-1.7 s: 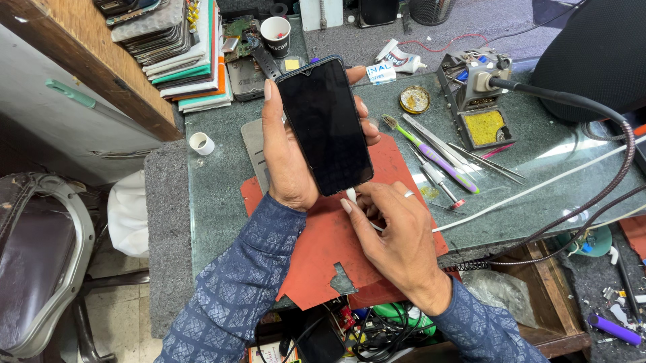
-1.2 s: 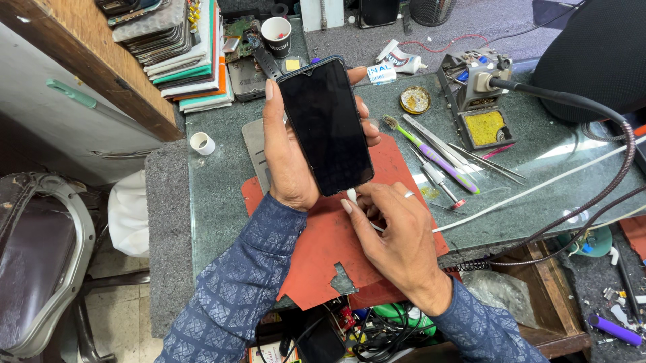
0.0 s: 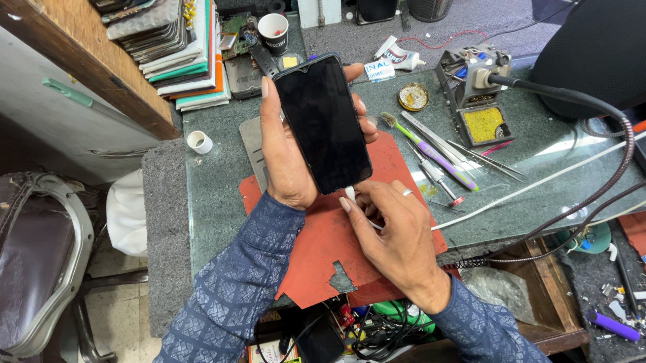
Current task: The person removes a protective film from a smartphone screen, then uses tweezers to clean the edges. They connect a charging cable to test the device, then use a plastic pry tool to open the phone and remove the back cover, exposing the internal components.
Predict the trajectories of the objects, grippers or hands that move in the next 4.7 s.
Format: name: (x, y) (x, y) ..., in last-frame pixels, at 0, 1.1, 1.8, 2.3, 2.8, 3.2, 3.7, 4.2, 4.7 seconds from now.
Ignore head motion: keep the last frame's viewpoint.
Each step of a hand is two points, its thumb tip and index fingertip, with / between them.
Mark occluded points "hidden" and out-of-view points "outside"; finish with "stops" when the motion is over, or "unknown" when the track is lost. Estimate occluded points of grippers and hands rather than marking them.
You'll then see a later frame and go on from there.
black smartphone: (322, 124) (303, 134) (305, 132) (318, 131) (321, 131) (305, 127) (308, 124) (373, 210) (395, 237)
white charging cable: (503, 200) (517, 195) (514, 198) (515, 192) (518, 190) (524, 182) (563, 230) (592, 213) (592, 213)
gray and black flip phone case: (253, 149) (253, 149) (253, 149) (253, 149) (253, 149) (253, 149) (253, 149) (253, 149) (300, 134)
left hand: (258, 83)/(352, 69) (244, 90)/(324, 82) (243, 86)/(331, 77) (252, 86)/(342, 74) (255, 91)/(339, 76) (238, 95)/(317, 70) (263, 83)/(327, 72) (329, 155)/(366, 147) (323, 196)/(332, 180)
right hand: (346, 203)/(355, 190) (331, 211)/(343, 197) (339, 208)/(348, 196) (344, 205)/(351, 190) (352, 205)/(357, 190) (355, 217)/(365, 171) (444, 303)/(431, 253) (408, 236)/(395, 207) (437, 255)/(420, 232)

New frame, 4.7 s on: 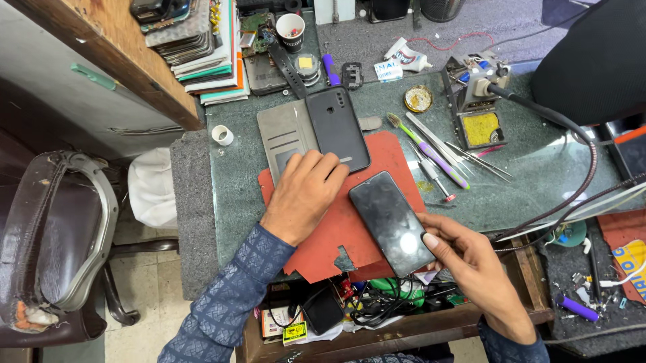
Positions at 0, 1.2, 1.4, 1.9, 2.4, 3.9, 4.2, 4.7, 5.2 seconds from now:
black smartphone: (393, 224) (361, 220) (359, 223) (347, 220) (335, 226) (336, 228) (336, 228) (332, 228) (350, 242)
left hand: (330, 187)/(339, 173) (348, 252)/(351, 228) (345, 255)/(343, 230) (349, 248)/(316, 209) (366, 259)/(301, 203) (367, 263)/(305, 209) (367, 265)/(305, 210) (367, 270)/(302, 210) (367, 295)/(330, 223)
right hand: (428, 241)/(415, 220) (397, 220)/(374, 218) (384, 260)/(382, 228) (379, 243)/(376, 224) (380, 259)/(370, 240) (372, 259)/(369, 242) (371, 260)/(368, 244) (361, 270)/(364, 251) (367, 303)/(359, 234)

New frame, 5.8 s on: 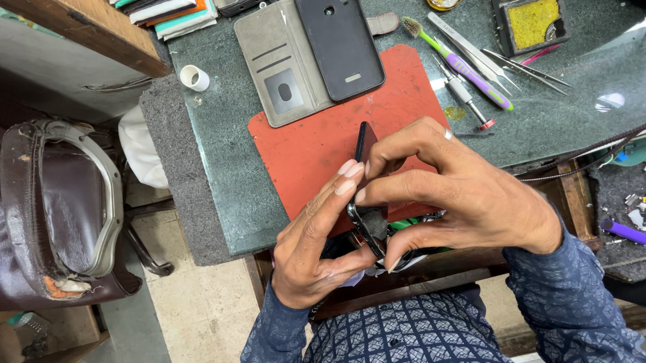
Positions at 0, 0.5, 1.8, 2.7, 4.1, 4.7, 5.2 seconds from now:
black smartphone: (367, 202) (370, 207) (396, 168) (339, 181) (343, 174) (354, 165) (358, 168)
left hand: (387, 254)/(351, 181) (385, 251)/(359, 184) (381, 235)/(320, 180) (333, 173)/(257, 124) (327, 180)/(303, 161) (332, 182)/(319, 173) (340, 184)/(334, 168)
right hand: (392, 271)/(365, 198) (395, 269)/(369, 203) (404, 198)/(398, 172) (381, 208)/(371, 182) (386, 186)/(387, 164) (439, 10)/(433, 11) unknown

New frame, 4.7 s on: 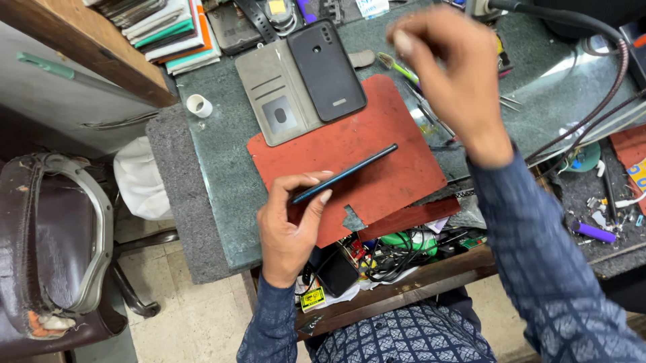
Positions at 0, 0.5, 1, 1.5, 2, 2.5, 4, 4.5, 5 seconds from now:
black smartphone: (344, 174) (348, 177) (350, 175) (351, 174) (334, 184) (332, 186) (350, 174) (351, 175) (361, 169)
thin metal SIM ejector pin: hidden hidden hidden (315, 186) (304, 195) (303, 195) hidden hidden hidden
left hand: (325, 191)/(312, 183) (333, 193)/(326, 179) (336, 191)/(327, 177) (329, 194)/(322, 177) (327, 195)/(320, 179) (329, 196)/(321, 175) (334, 194)/(326, 178) (334, 192)/(327, 177) (374, 219)/(361, 182)

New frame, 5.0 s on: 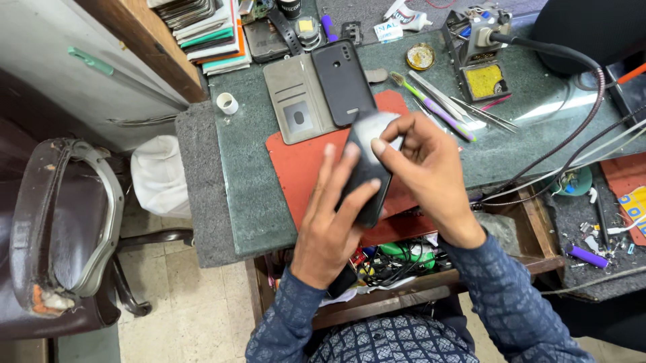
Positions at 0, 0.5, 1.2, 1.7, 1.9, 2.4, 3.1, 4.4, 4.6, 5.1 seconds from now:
black smartphone: (367, 169) (312, 119) (308, 127) (306, 127) (306, 127) (305, 128) (298, 136) (302, 155) stops
small SIM card tray: hidden hidden hidden (346, 154) (344, 155) (349, 153) (346, 92) stops
left hand: (376, 217)/(367, 176) (331, 144)/(313, 113) (325, 146)/(295, 124) (323, 146)/(306, 123) (321, 145)/(305, 121) (317, 143)/(307, 119) (322, 154)/(288, 112) (333, 157)/(261, 112) (335, 158)/(263, 113) (336, 161)/(267, 115)
right hand: (377, 145)/(385, 142) (376, 100)/(364, 77) (350, 161)/(344, 141) (356, 160)/(347, 146) (351, 157)/(347, 152) (361, 152)/(349, 149) (360, 86)/(355, 74) (348, 197)/(346, 185) stops

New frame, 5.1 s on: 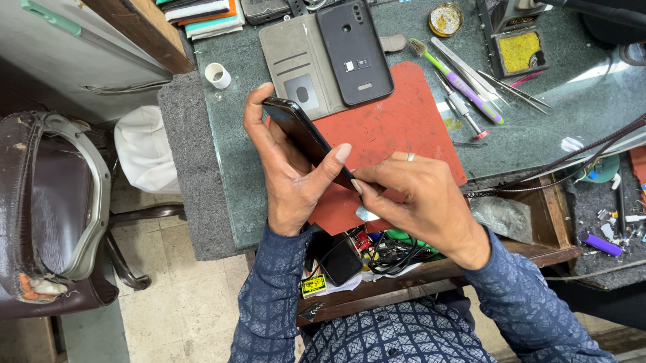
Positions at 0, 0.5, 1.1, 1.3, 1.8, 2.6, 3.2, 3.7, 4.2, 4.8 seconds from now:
black smartphone: (310, 142) (314, 145) (331, 153) (341, 159) (367, 173) (373, 179) (374, 174) (375, 174) (382, 176) (384, 172)
left hand: (348, 149)/(268, 95) (354, 155)/(277, 99) (369, 172)/(309, 113) (375, 174)/(319, 117) (383, 186)/(359, 133) (384, 194)/(370, 138) (383, 194)/(369, 132) (385, 193)/(368, 135) (391, 196)/(379, 138) (398, 201)/(366, 119)
right hand: (360, 192)/(359, 177) (355, 186)/(362, 175) (351, 159)/(351, 130) (365, 160)/(370, 139) (412, 180)/(406, 169) (406, 178)/(398, 170) (425, 190)/(403, 163) (424, 192)/(403, 159) (433, 184)/(410, 166) (388, 157)/(378, 138)

